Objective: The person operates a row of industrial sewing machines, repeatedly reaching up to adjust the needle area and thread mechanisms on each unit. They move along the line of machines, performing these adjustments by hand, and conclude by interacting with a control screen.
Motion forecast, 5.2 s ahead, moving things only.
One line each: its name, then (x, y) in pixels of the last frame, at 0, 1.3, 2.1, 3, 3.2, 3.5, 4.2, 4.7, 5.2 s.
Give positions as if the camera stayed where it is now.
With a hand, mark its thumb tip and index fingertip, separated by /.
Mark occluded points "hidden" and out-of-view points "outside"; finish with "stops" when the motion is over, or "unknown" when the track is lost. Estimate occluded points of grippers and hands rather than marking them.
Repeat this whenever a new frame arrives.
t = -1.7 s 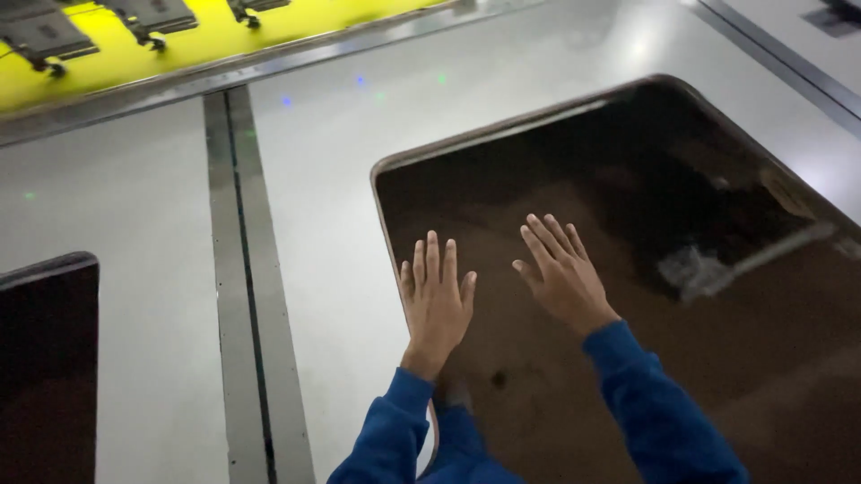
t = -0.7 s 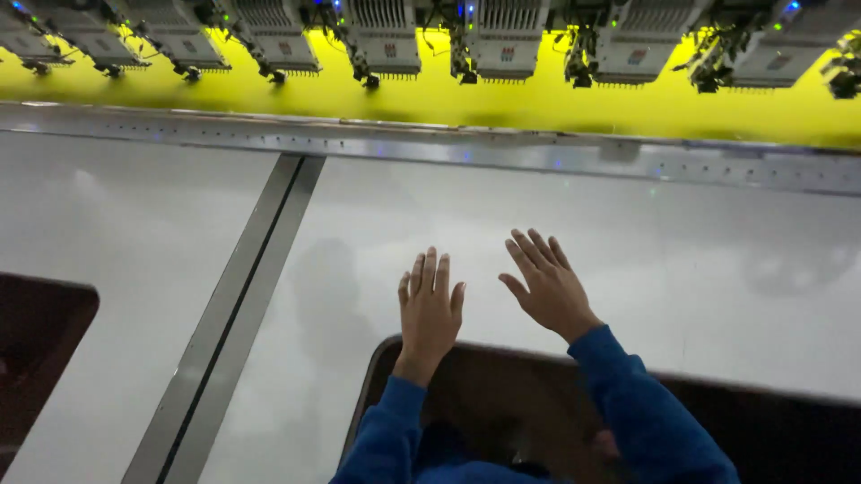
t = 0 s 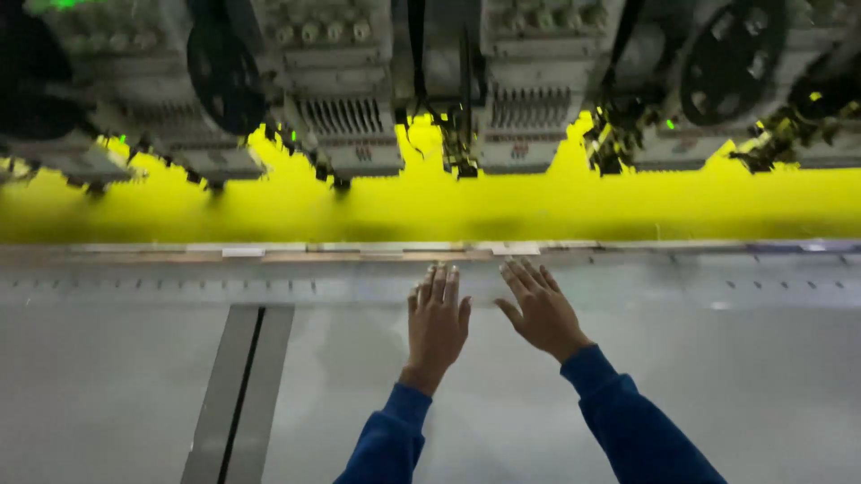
left hand: (471, 298)/(457, 270) (446, 196)/(444, 192) (467, 215)/(461, 191) (573, 240)/(574, 220) (534, 213)/(535, 199) (513, 185)/(507, 176) (517, 152)/(511, 153) (516, 150)/(511, 155) (510, 231)/(510, 211)
right hand: (495, 301)/(498, 269) (455, 202)/(465, 179) (466, 212)/(477, 194) (575, 251)/(590, 228) (543, 248)/(555, 225) (516, 248)/(528, 224) (515, 217)/(527, 190) (516, 216)/(526, 195) (515, 220)/(529, 202)

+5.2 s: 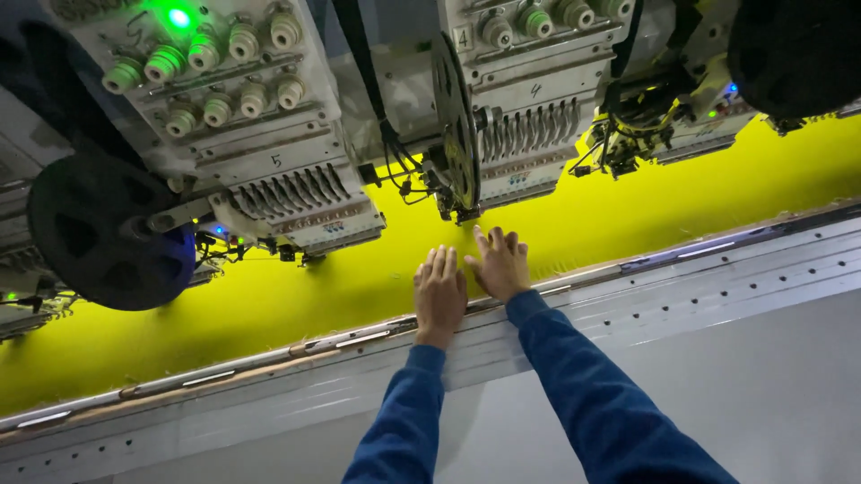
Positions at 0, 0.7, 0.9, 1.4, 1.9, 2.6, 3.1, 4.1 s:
left hand: (460, 273)/(455, 250) (549, 291)/(551, 275) (529, 273)/(533, 257) (491, 211)/(484, 199) (487, 194)/(480, 191) (487, 193)/(481, 193) (496, 286)/(497, 272) (580, 354)/(584, 336)
right hand: (464, 257)/(475, 231) (566, 285)/(583, 254) (546, 283)/(563, 251) (507, 268)/(515, 239) (497, 250)/(506, 215) (498, 249)/(514, 224) (517, 279)/(528, 252) (618, 356)/(634, 323)

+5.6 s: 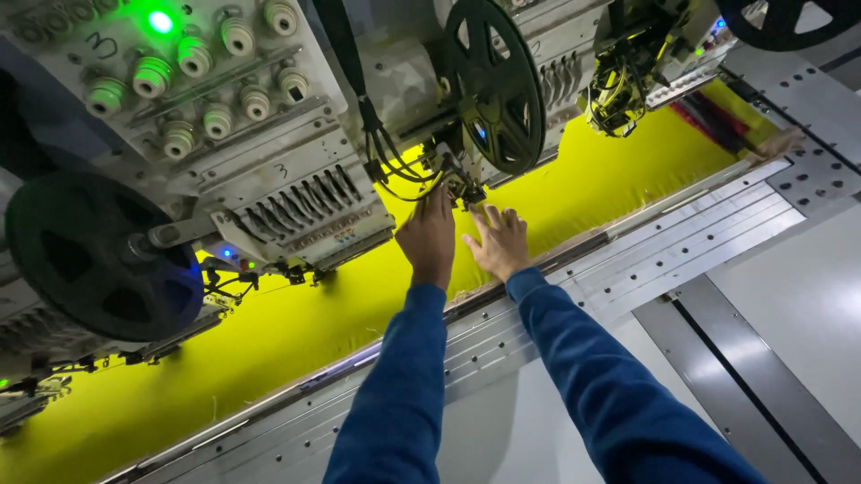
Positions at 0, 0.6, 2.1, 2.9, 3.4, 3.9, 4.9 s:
left hand: (447, 187)/(440, 189) (528, 306)/(522, 299) (717, 66)/(714, 73) (708, 124)/(704, 111) (684, 179)/(679, 182) (726, 196)/(721, 182) unknown
right hand: (465, 234)/(472, 210) (545, 273)/(556, 249) (688, 138)/(705, 93) (687, 136)/(703, 101) (678, 135)/(699, 109) (743, 169)/(758, 140) unknown

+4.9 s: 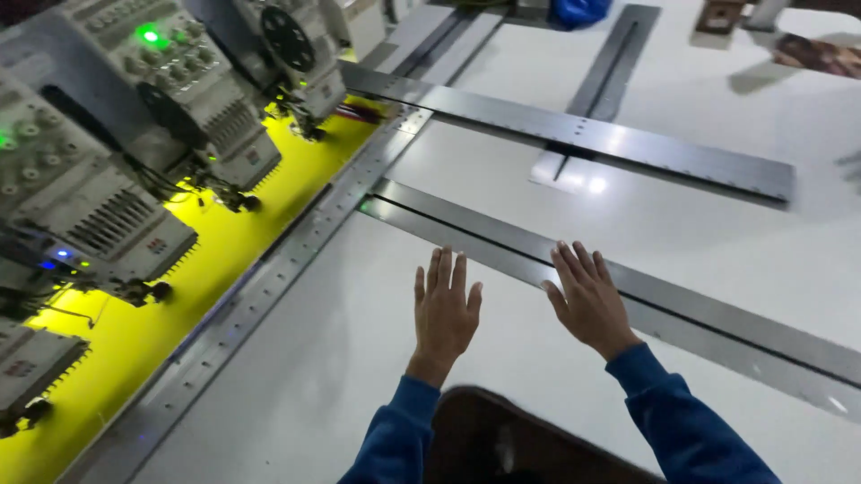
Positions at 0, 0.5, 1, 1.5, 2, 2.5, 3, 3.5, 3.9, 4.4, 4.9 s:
left hand: (480, 284)/(464, 257) outside outside outside outside outside outside outside outside outside outside
right hand: (544, 285)/(552, 253) outside outside outside outside outside outside outside outside outside outside

